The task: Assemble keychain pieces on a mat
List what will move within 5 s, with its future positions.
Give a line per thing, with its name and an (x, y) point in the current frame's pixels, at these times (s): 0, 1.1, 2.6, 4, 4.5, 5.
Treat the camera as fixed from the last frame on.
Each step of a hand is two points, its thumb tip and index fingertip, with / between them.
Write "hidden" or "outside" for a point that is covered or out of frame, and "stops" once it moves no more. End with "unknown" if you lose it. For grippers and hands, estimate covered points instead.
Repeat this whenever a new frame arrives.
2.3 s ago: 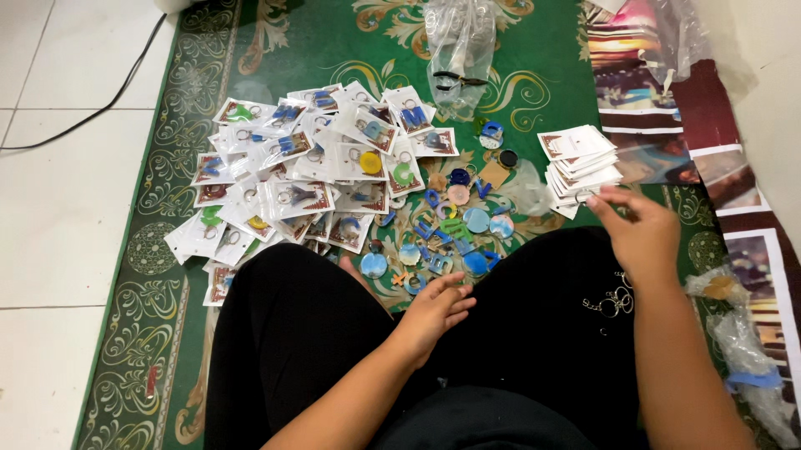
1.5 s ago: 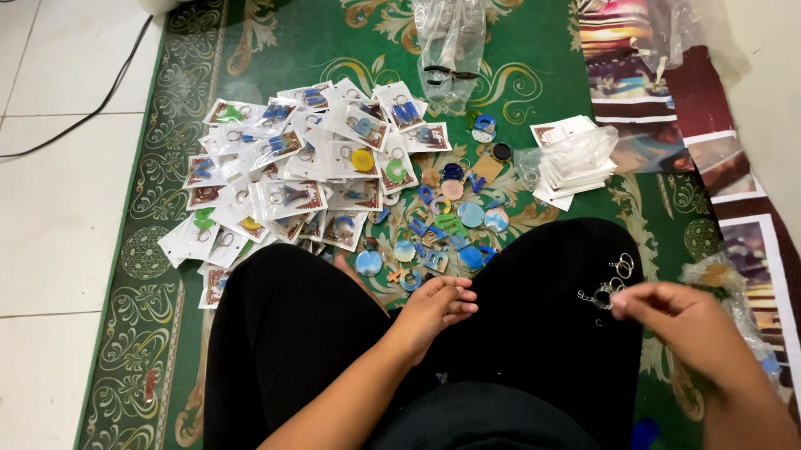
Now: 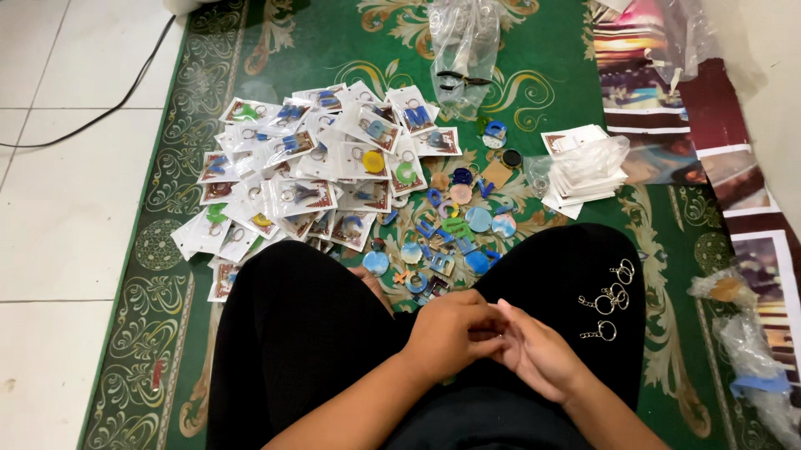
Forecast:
left hand: (503, 341)/(507, 318) (483, 297)/(485, 299) (478, 302)/(481, 308) (454, 271)/(452, 316) (481, 317)/(482, 311) (451, 257)/(435, 239)
right hand: (502, 305)/(470, 310) (490, 303)/(485, 291) (488, 306)/(491, 302) (498, 296)/(512, 300) stops

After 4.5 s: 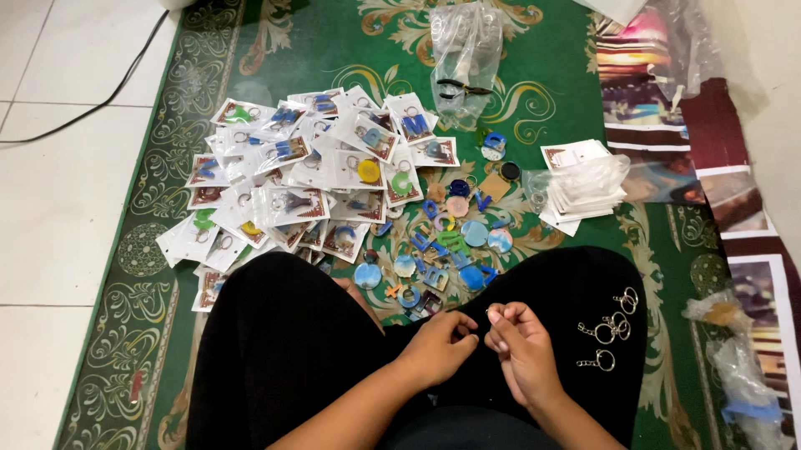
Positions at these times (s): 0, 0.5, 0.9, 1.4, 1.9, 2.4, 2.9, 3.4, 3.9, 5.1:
left hand: (476, 337)/(477, 330) (447, 272)/(431, 252) (433, 265)/(408, 234) (438, 265)/(413, 245) (436, 267)/(413, 246) (434, 272)/(441, 259) (436, 281)/(430, 264) (442, 269)/(425, 254) (421, 261)/(424, 259) (426, 256)/(430, 234)

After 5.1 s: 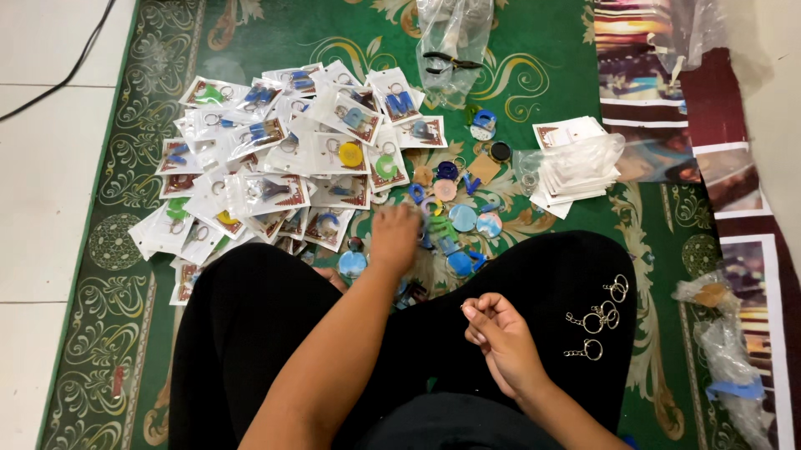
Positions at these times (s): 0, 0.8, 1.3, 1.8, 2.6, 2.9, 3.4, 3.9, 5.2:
blue and gold resin letter charm: hidden hidden hidden (438, 228) (456, 299) (461, 333) (468, 337) (460, 343) (455, 353)
tiny metal eye screw: (463, 306) (465, 306) (464, 306) (463, 307) hidden hidden hidden (485, 337) (481, 352)
left hand: (411, 243)/(415, 220) (411, 244)/(429, 231) (432, 248)/(430, 231) (449, 226)/(451, 225) (479, 301)/(480, 301) (489, 336)/(490, 336) (494, 343)/(496, 338) (483, 348)/(482, 342) (473, 348)/(474, 367)
right hand: (468, 309)/(480, 311) (468, 310)/(481, 312) (470, 309)/(481, 310) (468, 310)/(479, 312) (575, 390)/(579, 394) (565, 373)/(563, 365) (555, 378)/(547, 363) (494, 343)/(491, 328) (490, 359)/(489, 352)

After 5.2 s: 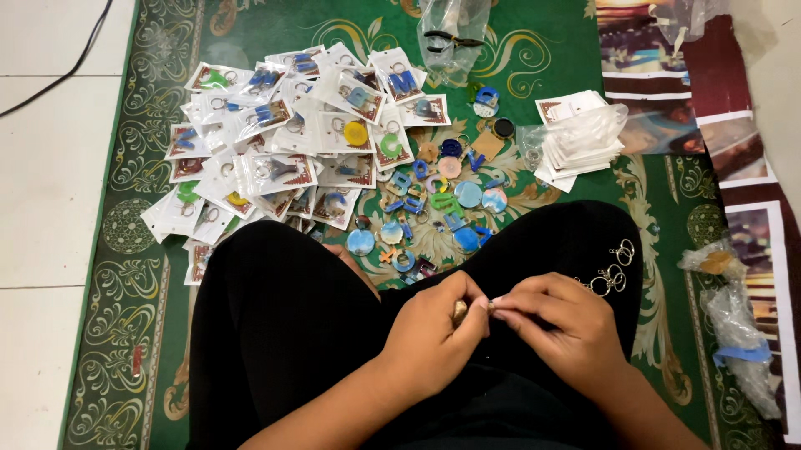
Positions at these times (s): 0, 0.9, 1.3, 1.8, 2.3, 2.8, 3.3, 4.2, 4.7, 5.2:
blue and gold resin letter charm: (466, 307) (487, 303) (474, 295) (475, 291) (467, 286) (468, 269) (471, 272) (470, 275) (385, 213) (393, 218)
tiny metal eye screw: (491, 305) (511, 297) (496, 295) (491, 291) (485, 288) hidden hidden hidden hidden hidden
silver key ring with chain: (597, 285) (597, 285) (597, 285) (597, 285) (597, 285) (597, 285) (595, 286) (598, 275) (578, 282) (573, 301)
left hand: (483, 302)/(484, 320) (495, 313)/(502, 291) (493, 299)/(493, 295) (488, 295)/(486, 291) (482, 290)/(482, 288) (461, 264)/(465, 267) (465, 265)/(469, 271) (465, 268)/(466, 277) (376, 205)/(383, 213) (388, 209)/(395, 217)
right hand: (500, 311)/(498, 305) (520, 301)/(513, 298) (505, 299)/(501, 294) (496, 298)/(493, 292) (495, 296)/(490, 289) (627, 299)/(615, 287) (595, 312)/(590, 295) (604, 271)/(597, 271) (587, 288)/(582, 278) (585, 303)/(568, 272)

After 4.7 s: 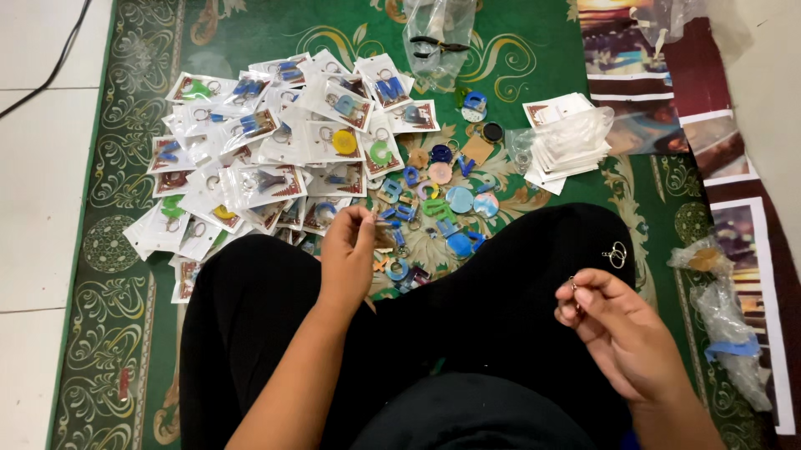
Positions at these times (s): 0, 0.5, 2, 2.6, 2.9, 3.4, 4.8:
blue and gold resin letter charm: (378, 224) (386, 228) hidden hidden (461, 316) (458, 308) (452, 300)
silver key ring with chain: (574, 289) (571, 308) (524, 331) (512, 320) (505, 313) (497, 306) (489, 298)
silver key ring with chain: (612, 285) (612, 285) (612, 285) (612, 285) (588, 283) (574, 296) (608, 289)
left hand: (368, 217)/(376, 224) (381, 220)/(388, 228) (510, 331)/(521, 329) (510, 328)/(515, 332) (496, 311)/(500, 309) (489, 301)/(491, 302) (481, 291)/(486, 289)
right hand: (582, 294)/(577, 284) (581, 309)/(564, 278) (525, 333)/(508, 310) (519, 343)/(504, 307) (586, 293)/(590, 273) (589, 294)/(589, 287) (615, 286)/(609, 278)

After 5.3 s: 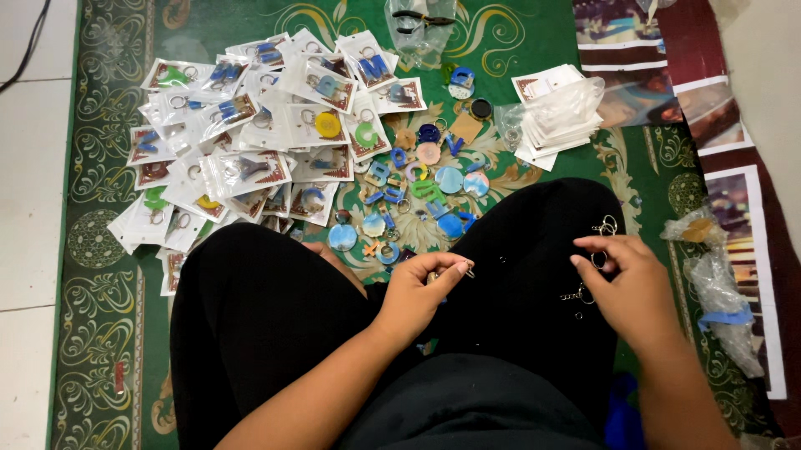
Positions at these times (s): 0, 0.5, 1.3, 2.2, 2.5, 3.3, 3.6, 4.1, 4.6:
blue and gold resin letter charm: (436, 276) (432, 271) (436, 278) (443, 295) (446, 318) (446, 324) (440, 322) stops
silver key ring with chain: (469, 271) (466, 266) (480, 280) (496, 295) (511, 323) (510, 319) (497, 312) hidden hidden
left hand: (463, 265)/(471, 266) (462, 262)/(469, 262) (470, 270)/(471, 264) (485, 286)/(489, 278) (500, 312)/(504, 302) (502, 317)/(500, 310) (490, 310)/(489, 305) (493, 313)/(488, 310) (500, 320)/(498, 313)
right hand: (578, 262)/(575, 245) (579, 259)/(574, 247) (484, 278)/(475, 270) (511, 297)/(501, 299) (519, 323)/(511, 320) (518, 314)/(509, 307) (505, 313)/(499, 308) (500, 308)/(498, 307) (508, 319)/(509, 320)

